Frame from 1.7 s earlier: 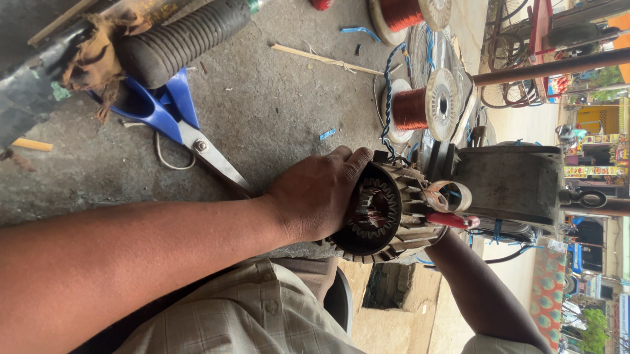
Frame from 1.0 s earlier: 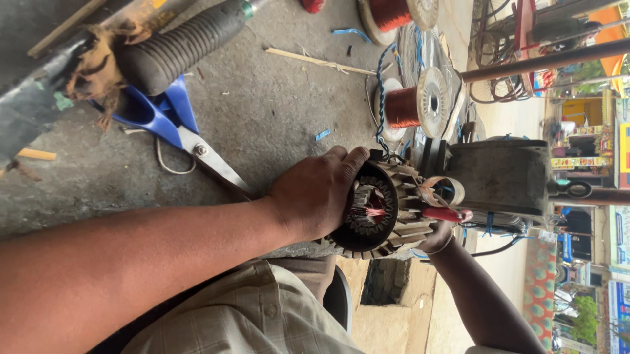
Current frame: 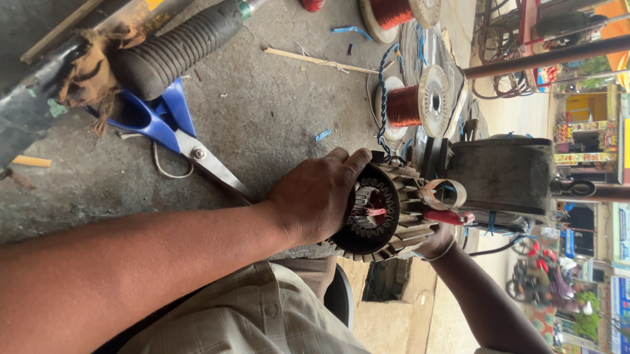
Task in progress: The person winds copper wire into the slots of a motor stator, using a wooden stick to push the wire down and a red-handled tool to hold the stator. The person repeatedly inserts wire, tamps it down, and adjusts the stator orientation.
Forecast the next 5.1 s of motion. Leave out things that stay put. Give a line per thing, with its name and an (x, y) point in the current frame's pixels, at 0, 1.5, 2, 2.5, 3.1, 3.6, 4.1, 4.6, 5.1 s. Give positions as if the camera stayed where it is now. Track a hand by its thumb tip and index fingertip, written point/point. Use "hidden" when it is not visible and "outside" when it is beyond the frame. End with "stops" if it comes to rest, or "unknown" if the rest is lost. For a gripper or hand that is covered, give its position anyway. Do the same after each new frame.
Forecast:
ribbed metal motor stator with red handle: (390, 207) (387, 207) (387, 207) (387, 207) (386, 208) (386, 206) (378, 211) stops
short thin wooden stick: hidden hidden hidden hidden hidden hidden hidden (384, 290) (323, 290)
left hand: (351, 197)/(359, 149) (348, 187)/(367, 152) (349, 186)/(369, 153) (347, 196)/(365, 158) (345, 186)/(364, 152) (346, 184)/(368, 147) (348, 163)/(359, 142) (378, 302)/(398, 284) (324, 296)/(318, 296)
right hand: (402, 205)/(393, 195) (393, 187)/(386, 177) (395, 183)/(387, 174) (393, 179)/(385, 171) (430, 186)/(415, 176) (448, 195)/(428, 186) (441, 215)/(449, 202) (375, 290)/(382, 285) (325, 294)/(312, 295)

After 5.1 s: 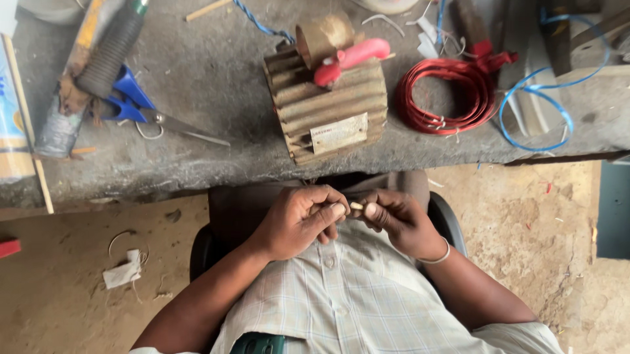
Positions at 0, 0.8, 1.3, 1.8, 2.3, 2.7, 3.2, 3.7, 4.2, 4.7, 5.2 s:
ribbed metal motor stator with red handle: (327, 102) (327, 102) (327, 102) (380, 93) (373, 92) (373, 91) (381, 91) (385, 89) (382, 93) (368, 90) (229, 112)
short thin wooden stick: (356, 206) (381, 214) hidden hidden hidden hidden hidden hidden hidden hidden (334, 83)
left hand: (343, 209)/(345, 211) (348, 246)/(347, 235) (288, 89)/(277, 16) (311, 83)/(320, 28) (312, 78)/(320, 20) (314, 77)/(322, 20) (319, 75)/(322, 20) (315, 71)/(323, 27) (307, 76)/(321, 25) (316, 89)/(310, 33) (212, 84)/(214, 53)
right hand: (365, 211)/(356, 215) (393, 222)/(370, 214) (495, 66)/(483, 57) (549, 60)/(536, 32) (527, 46)/(506, 27) (532, 36)/(505, 24) (550, 27)/(513, 25) (553, 23)/(510, 27) (550, 11)/(500, 25) (533, 5)/(473, 23) (423, 57)/(457, 40)

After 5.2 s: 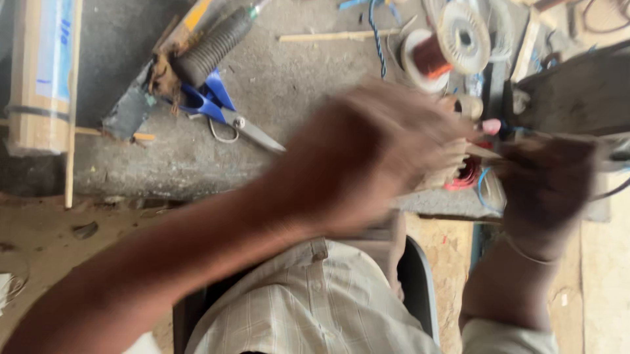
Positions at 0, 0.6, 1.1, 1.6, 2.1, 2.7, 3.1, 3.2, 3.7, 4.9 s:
ribbed metal motor stator with red handle: (441, 157) (410, 146) stops
left hand: (434, 132)/(445, 111) (358, 132)/(360, 127) (354, 130)/(362, 131) (359, 136)/(361, 142) (356, 138)/(362, 140) (359, 140)/(367, 138) (366, 137)/(369, 139) (367, 138)/(367, 139) (368, 136)/(367, 142) (368, 128)/(369, 130)
right hand: (509, 146)/(544, 145) (486, 134)/(498, 110) (519, 110)/(497, 95) (562, 76)/(492, 79) (591, 68)/(523, 55) (424, 100)/(428, 96) (419, 99)/(427, 92) (418, 100)/(426, 92) (409, 108)/(425, 94) (408, 98)/(422, 89)

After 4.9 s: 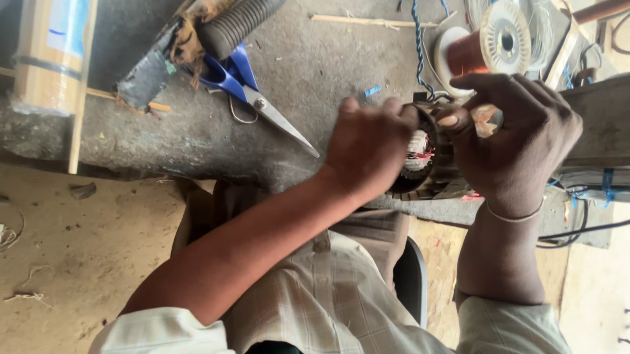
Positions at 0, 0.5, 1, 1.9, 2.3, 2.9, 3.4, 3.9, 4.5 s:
ribbed metal motor stator with red handle: (435, 152) (435, 151) (433, 123) (461, 147) (458, 147) (454, 156) (449, 159) stops
left hand: (392, 125)/(392, 128) (369, 97)/(360, 117) (548, 197)/(563, 183) (427, 159)/(412, 157) (421, 144)/(417, 138) (407, 146)/(412, 135) (411, 145)/(408, 132) (415, 148)/(421, 128) (408, 149)/(411, 129)
right hand: (447, 101)/(462, 93) (458, 101)/(464, 93) (549, 201)/(574, 175) (492, 122)/(466, 107) (485, 129)/(464, 114) (471, 139)/(453, 125) (462, 142)/(445, 128) (457, 148)/(441, 133) (452, 154)/(439, 137)

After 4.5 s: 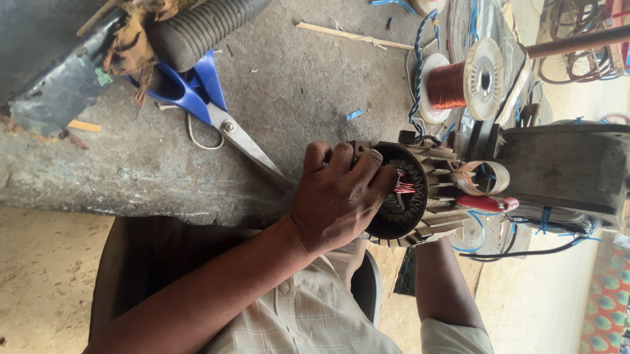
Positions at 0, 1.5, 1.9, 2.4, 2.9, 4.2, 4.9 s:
ribbed metal motor stator with red handle: (415, 192) (406, 194) (405, 193) (408, 202) (412, 202) (401, 202) (406, 201)
left hand: (381, 185)/(387, 166) (377, 214)/(381, 196) (378, 173)/(379, 134) (373, 178)/(387, 137) (384, 178)/(391, 132) (388, 177)/(390, 130) (372, 187)/(390, 126)
right hand: (415, 177)/(403, 158) (408, 176)/(401, 154) (404, 179)/(397, 155) (415, 187)/(413, 163) (409, 193)/(409, 167) (399, 199)/(395, 171) (402, 193)/(397, 168)

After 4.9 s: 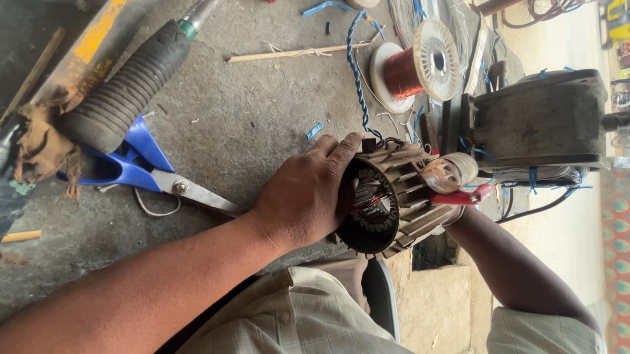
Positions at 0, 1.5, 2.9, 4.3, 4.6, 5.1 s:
ribbed metal motor stator with red handle: (392, 197) (397, 197) (349, 206) (275, 201) stops
short thin wooden stick: hidden hidden (405, 245) (340, 232) (336, 235) (333, 238)
left hand: (351, 195)/(354, 131) (353, 192)/(358, 130) (312, 227)/(297, 183) (222, 179)/(210, 152) (229, 172)/(215, 145) (238, 172)/(222, 143)
right hand: (387, 186)/(377, 162) (414, 184)/(407, 165) (383, 231)/(380, 215) (334, 213)/(346, 199) (330, 216)/(343, 195) (327, 222)/(336, 202)

